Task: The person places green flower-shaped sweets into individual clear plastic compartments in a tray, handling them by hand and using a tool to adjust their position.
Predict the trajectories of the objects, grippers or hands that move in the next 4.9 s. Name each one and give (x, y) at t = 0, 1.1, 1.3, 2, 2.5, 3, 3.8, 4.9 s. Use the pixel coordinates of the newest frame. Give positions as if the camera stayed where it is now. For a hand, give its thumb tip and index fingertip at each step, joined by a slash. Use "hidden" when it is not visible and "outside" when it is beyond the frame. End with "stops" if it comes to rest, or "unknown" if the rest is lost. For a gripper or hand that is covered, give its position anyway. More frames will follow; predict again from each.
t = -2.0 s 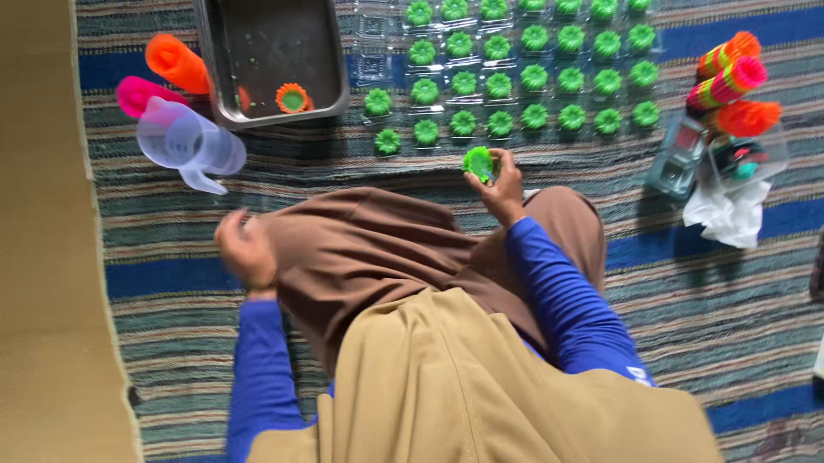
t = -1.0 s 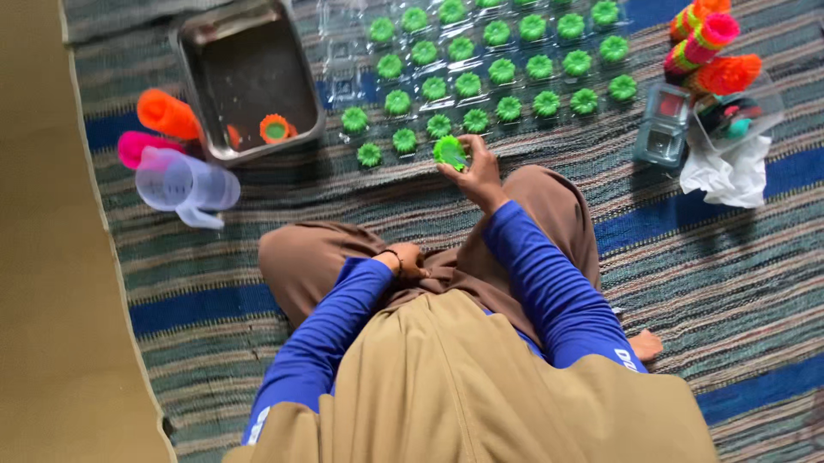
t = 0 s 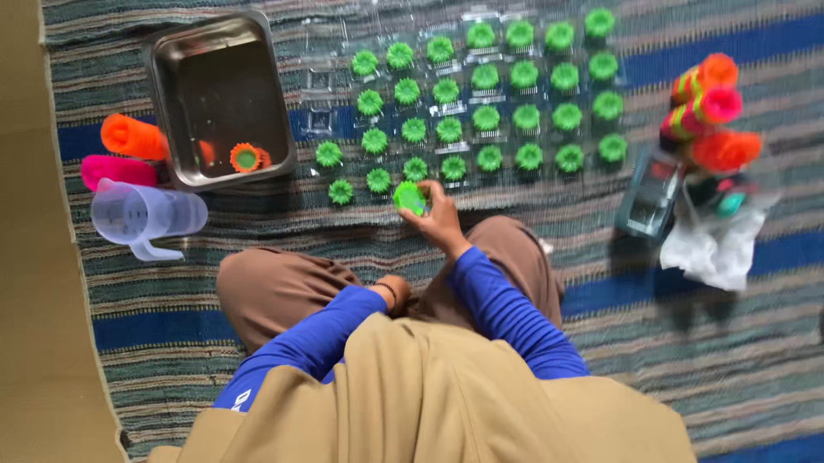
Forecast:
green fluted mold with sweet: (409, 198) (418, 198) (417, 203) (392, 222) (390, 228) (393, 234) (379, 226) (386, 232)
small dark teal spoon tool: hidden (434, 205) (434, 211) (404, 232) (410, 219) (407, 214) (401, 217) (395, 215)
left hand: (410, 304)/(401, 299) (402, 251)/(393, 239) (398, 242)/(393, 237) (374, 223)/(381, 217) (388, 231)/(387, 221) (396, 246)/(393, 238) (379, 235)/(377, 228) (395, 248)/(390, 232)
right hand: (398, 214)/(416, 185) (409, 209)/(428, 188) (406, 215)/(426, 192) (382, 244)/(392, 208) (392, 216)/(392, 217) (395, 212)/(398, 226) (380, 213)/(380, 212) (381, 212)/(385, 224)

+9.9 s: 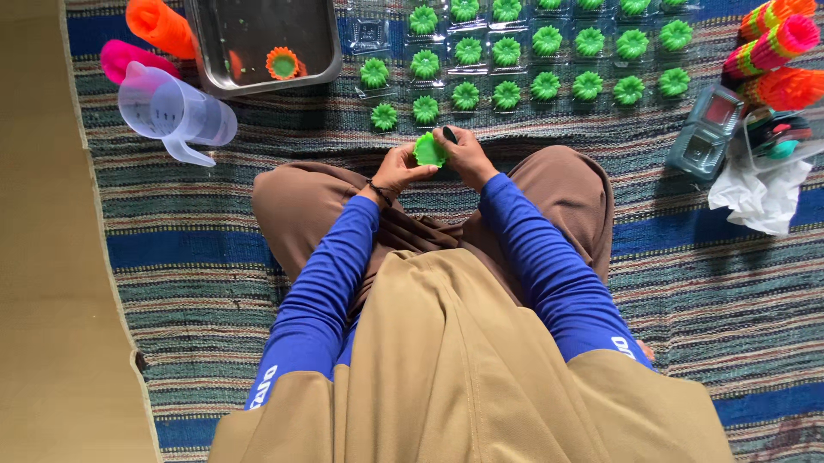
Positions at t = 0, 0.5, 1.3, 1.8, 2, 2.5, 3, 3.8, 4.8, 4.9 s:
left hand: (440, 169)/(435, 155) (430, 159)/(423, 148) (440, 171)/(436, 152) (428, 158)/(426, 150) (424, 150)/(419, 145) (439, 168)/(434, 155) (440, 164)/(434, 157) (431, 159)/(425, 151) (441, 163)/(434, 154) (434, 157)/(429, 153)

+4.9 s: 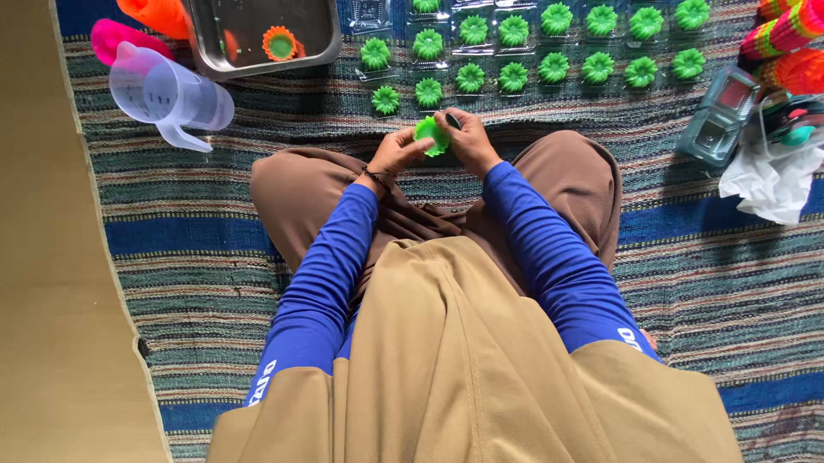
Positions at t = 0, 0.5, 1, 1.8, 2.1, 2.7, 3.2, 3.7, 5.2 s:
green fluted mold with sweet: (431, 136) (428, 130) (434, 132) (420, 125) (426, 132) (426, 131) (431, 136) (429, 134) (410, 131)
left hand: (435, 142)/(429, 138) (428, 135)/(422, 133) (442, 149)/(439, 136) (431, 140)/(424, 130) (440, 148)/(432, 136) (437, 147)/(431, 131) (430, 144)/(426, 135) (439, 151)/(432, 136) (395, 114)/(413, 119)
right hand: (433, 113)/(436, 126) (434, 117)/(433, 122) (438, 110)/(438, 125) (433, 116)/(431, 122) (438, 118)/(435, 133) (439, 113)/(435, 131) (434, 110)/(433, 119) (442, 115)/(442, 132) (470, 99)/(461, 97)

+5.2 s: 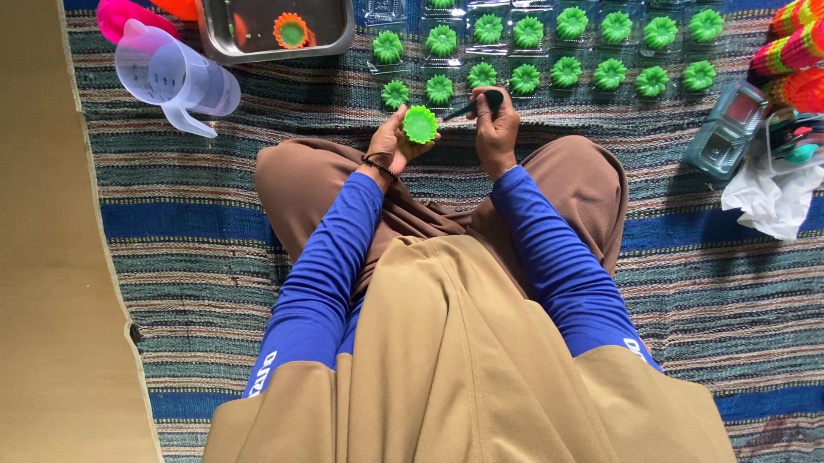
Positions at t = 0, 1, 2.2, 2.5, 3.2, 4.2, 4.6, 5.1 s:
small dark teal spoon tool: (474, 107) (459, 114) (463, 112) (464, 111) (475, 106) (474, 110) (469, 111) (475, 107)
left hand: (404, 106)/(422, 112) (414, 106)/(424, 122) (422, 111)/(429, 122) (419, 110)/(429, 122) (410, 107)/(427, 110) (428, 130)/(426, 103) (428, 124)/(423, 105) (425, 121)/(422, 105)
right hand: (483, 94)/(474, 92) (462, 106)/(454, 103) (462, 103)/(454, 106) (462, 102)/(454, 105) (483, 97)/(475, 95) (481, 99)/(479, 95) (475, 101)/(472, 97) (483, 99)/(478, 94)

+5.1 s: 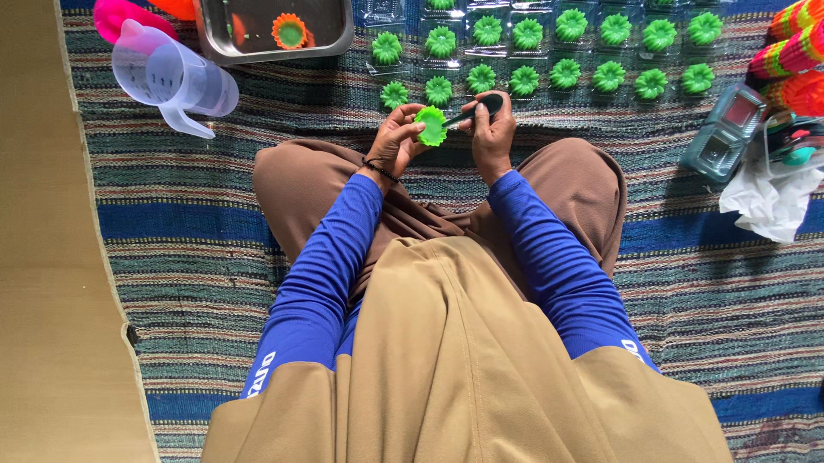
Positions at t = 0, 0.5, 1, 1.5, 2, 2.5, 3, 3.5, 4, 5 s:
small dark teal spoon tool: (475, 111) (473, 112) (475, 111) (482, 120) (437, 144) (429, 151) (427, 148) (437, 150) (459, 129) (462, 117)
left hand: (425, 124)/(422, 108) (420, 121)/(422, 106) (419, 120)/(421, 107) (406, 107)/(413, 111) (409, 108)/(414, 113) (414, 114)/(414, 118) (408, 112)/(406, 117) (411, 116)/(408, 118) (427, 123)/(419, 120) (455, 151)/(446, 140)
right hand: (483, 102)/(478, 97) (480, 101)/(476, 98) (482, 101)/(479, 97) (480, 102)/(471, 105) (425, 146)/(432, 133) (434, 146)/(429, 147) (432, 147)/(426, 140) (431, 149)/(433, 141) (446, 123)/(441, 124) (452, 114)/(447, 125)

